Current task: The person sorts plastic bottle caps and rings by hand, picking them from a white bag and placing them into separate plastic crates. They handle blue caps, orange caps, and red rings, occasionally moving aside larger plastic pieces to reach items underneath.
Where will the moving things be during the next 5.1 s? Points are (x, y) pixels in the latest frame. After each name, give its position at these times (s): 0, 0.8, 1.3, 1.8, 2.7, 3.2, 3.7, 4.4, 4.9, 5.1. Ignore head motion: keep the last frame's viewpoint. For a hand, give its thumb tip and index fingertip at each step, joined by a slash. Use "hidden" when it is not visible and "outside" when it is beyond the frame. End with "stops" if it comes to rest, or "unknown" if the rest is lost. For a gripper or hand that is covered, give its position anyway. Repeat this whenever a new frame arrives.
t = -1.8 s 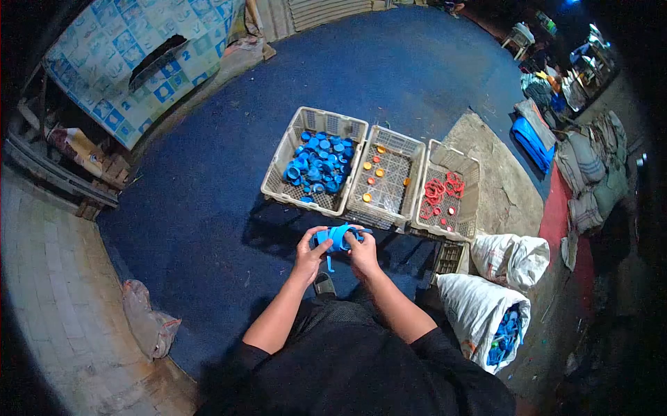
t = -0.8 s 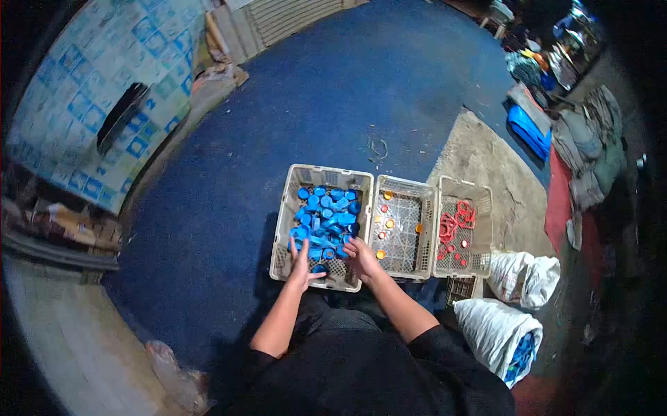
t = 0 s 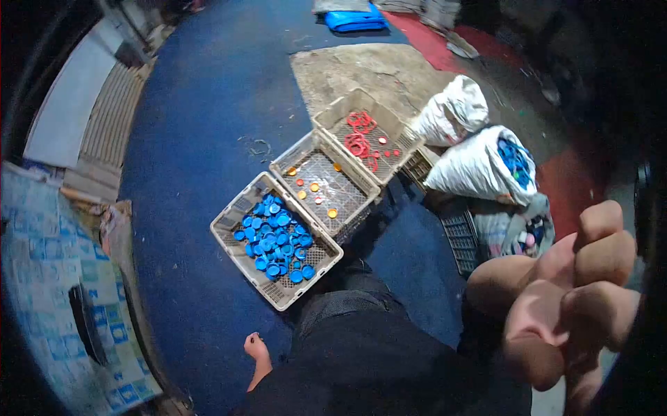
white woven bag of caps: (486, 166) (486, 166) (486, 166) (490, 180) (490, 180) (484, 180) (473, 180) (458, 181) (468, 182) (468, 183)
left hand: (254, 332)/(257, 334) (395, 275)/(393, 279) (461, 170)/(460, 172) (501, 163)/(507, 161) (498, 164)/(505, 162) (522, 156)/(522, 158) (528, 192)/(528, 195) (534, 180)/(531, 181) (518, 186)/(515, 186) (528, 183)/(525, 183)
right hand: (569, 370)/(564, 404) (442, 338)/(441, 340) (517, 192)/(520, 187) (523, 166)/(521, 163) (526, 180)/(529, 177) (526, 204)/(525, 206) (517, 209)/(516, 209) (479, 221)/(479, 223) (535, 190)/(534, 193) (527, 194)/(525, 197)

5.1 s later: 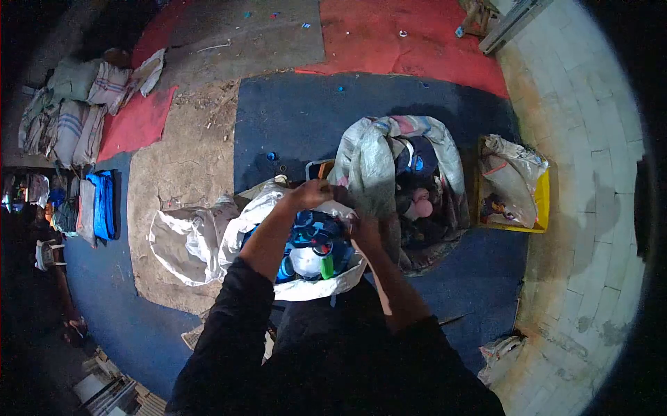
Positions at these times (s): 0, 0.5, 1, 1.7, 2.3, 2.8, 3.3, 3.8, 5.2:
white woven bag of caps: (299, 250) (293, 245) (296, 246) (293, 242) (292, 242) (286, 251) (289, 250) (285, 251) (280, 252)
left hand: (330, 198)/(328, 196) (282, 207)/(279, 200) (281, 199)/(278, 194) (255, 215)/(250, 208) (247, 213)/(242, 204) (278, 311)/(276, 303) (278, 315)/(278, 307) (273, 314)/(274, 307) (254, 305)/(255, 298)
right hand: (348, 219)/(351, 217) (345, 219)/(348, 220) (299, 204)/(297, 192) (312, 194)/(304, 198) (286, 266)/(285, 239) (269, 278)/(266, 260) (346, 306)/(349, 300) (303, 281)/(302, 262) (281, 279)/(275, 276)

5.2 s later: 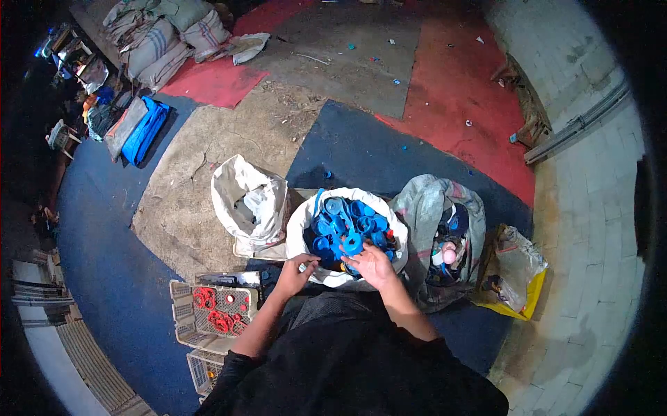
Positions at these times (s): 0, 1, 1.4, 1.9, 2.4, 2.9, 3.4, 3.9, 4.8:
stack of blue caps with straps: (352, 244) (289, 274) (287, 276) (295, 270) (321, 255) (324, 255) (315, 261) (323, 261) (279, 271)
blue bottle cap: hidden hidden hidden (363, 232) (376, 261) hidden hidden hidden hidden
left hand: (315, 264)/(318, 260) (279, 259)/(293, 264) (278, 261)/(290, 264) (287, 257)/(299, 260) (314, 240)/(327, 243) (325, 242)/(332, 237) (299, 247)/(317, 249) (314, 243)/(327, 241) (261, 255)/(276, 261)
right hand: (363, 245)/(358, 242) (341, 261)/(347, 249) (325, 251)/(325, 242) (375, 239)/(373, 228) (366, 258)/(370, 253) (332, 268)/(331, 261) (337, 246)/(338, 242) (337, 253)/(333, 245) (320, 246)/(318, 234)

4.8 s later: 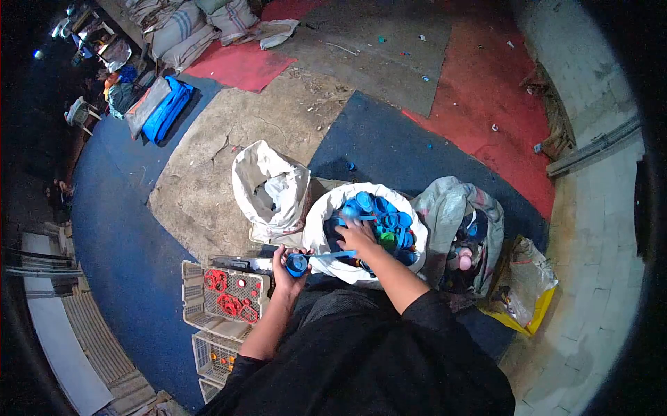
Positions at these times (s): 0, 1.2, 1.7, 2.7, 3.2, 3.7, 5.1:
stack of blue caps with straps: (296, 263) (349, 242) (294, 281) (316, 276) (315, 274) (314, 273) (335, 251)
left hand: (279, 245)/(293, 252) (343, 240)/(348, 237) (288, 278)/(292, 273) (311, 271)/(316, 265) (311, 270)/(315, 264) (312, 267)/(315, 262) (322, 238)/(334, 240)
right hand: (339, 240)/(337, 228) (345, 261)/(347, 251) (369, 258)/(369, 247) (349, 259)/(340, 248) (343, 248)/(346, 237) (339, 252)/(329, 238) (392, 253)/(390, 246)

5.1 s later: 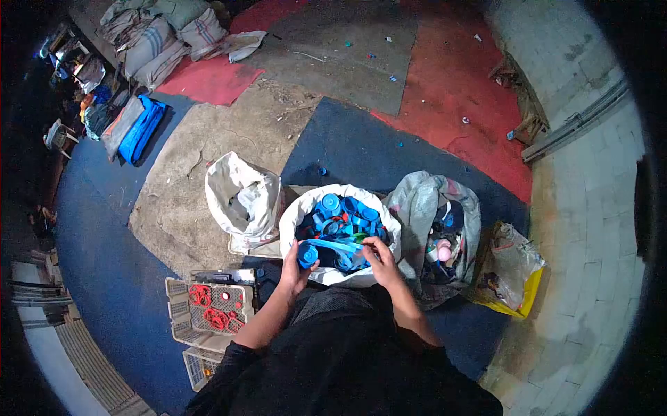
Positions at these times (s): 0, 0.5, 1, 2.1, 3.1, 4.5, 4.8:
stack of blue caps with straps: (308, 253) (311, 245) (323, 246) (271, 273) (263, 263) (291, 263) (282, 266)
left hand: (294, 240)/(307, 242) (294, 232)/(305, 234) (324, 244)/(326, 237) (267, 274)/(268, 262) (261, 267)/(258, 255) (287, 262)/(290, 249) (279, 267)/(281, 253)
right hand: (363, 248)/(361, 242) (354, 254)/(368, 242) (327, 261)/(331, 244) (327, 217)/(331, 204) (318, 258)/(318, 249) (370, 225)/(372, 216) (341, 262)/(344, 245)

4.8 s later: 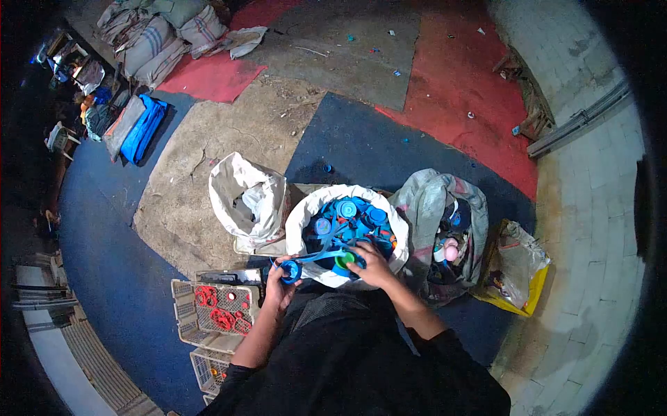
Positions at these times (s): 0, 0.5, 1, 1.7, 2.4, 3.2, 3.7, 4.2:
stack of blue caps with straps: (290, 270) (291, 271) (301, 259) (329, 251) (306, 264) (290, 273) (295, 268) (305, 261)
wide blue plastic cap: hidden hidden hidden (367, 240) (367, 263) hidden hidden hidden
light blue bottle cap: hidden hidden (381, 223) (381, 223) (381, 223) (380, 235) (381, 242) (384, 250)
left hand: (286, 272)/(288, 258) (286, 267)/(288, 257) (298, 260)/(298, 246) (320, 240)/(325, 237) (303, 262)/(305, 252) (284, 274)/(286, 260) (289, 265)/(294, 255) (299, 257)/(304, 247)
right hand: (349, 265)/(352, 248) (374, 235)/(379, 218) (396, 236)/(393, 232) (361, 253)/(371, 226) (359, 259)/(365, 240) (377, 243)/(382, 226) (378, 250)/(391, 233) (375, 257)/(386, 239)

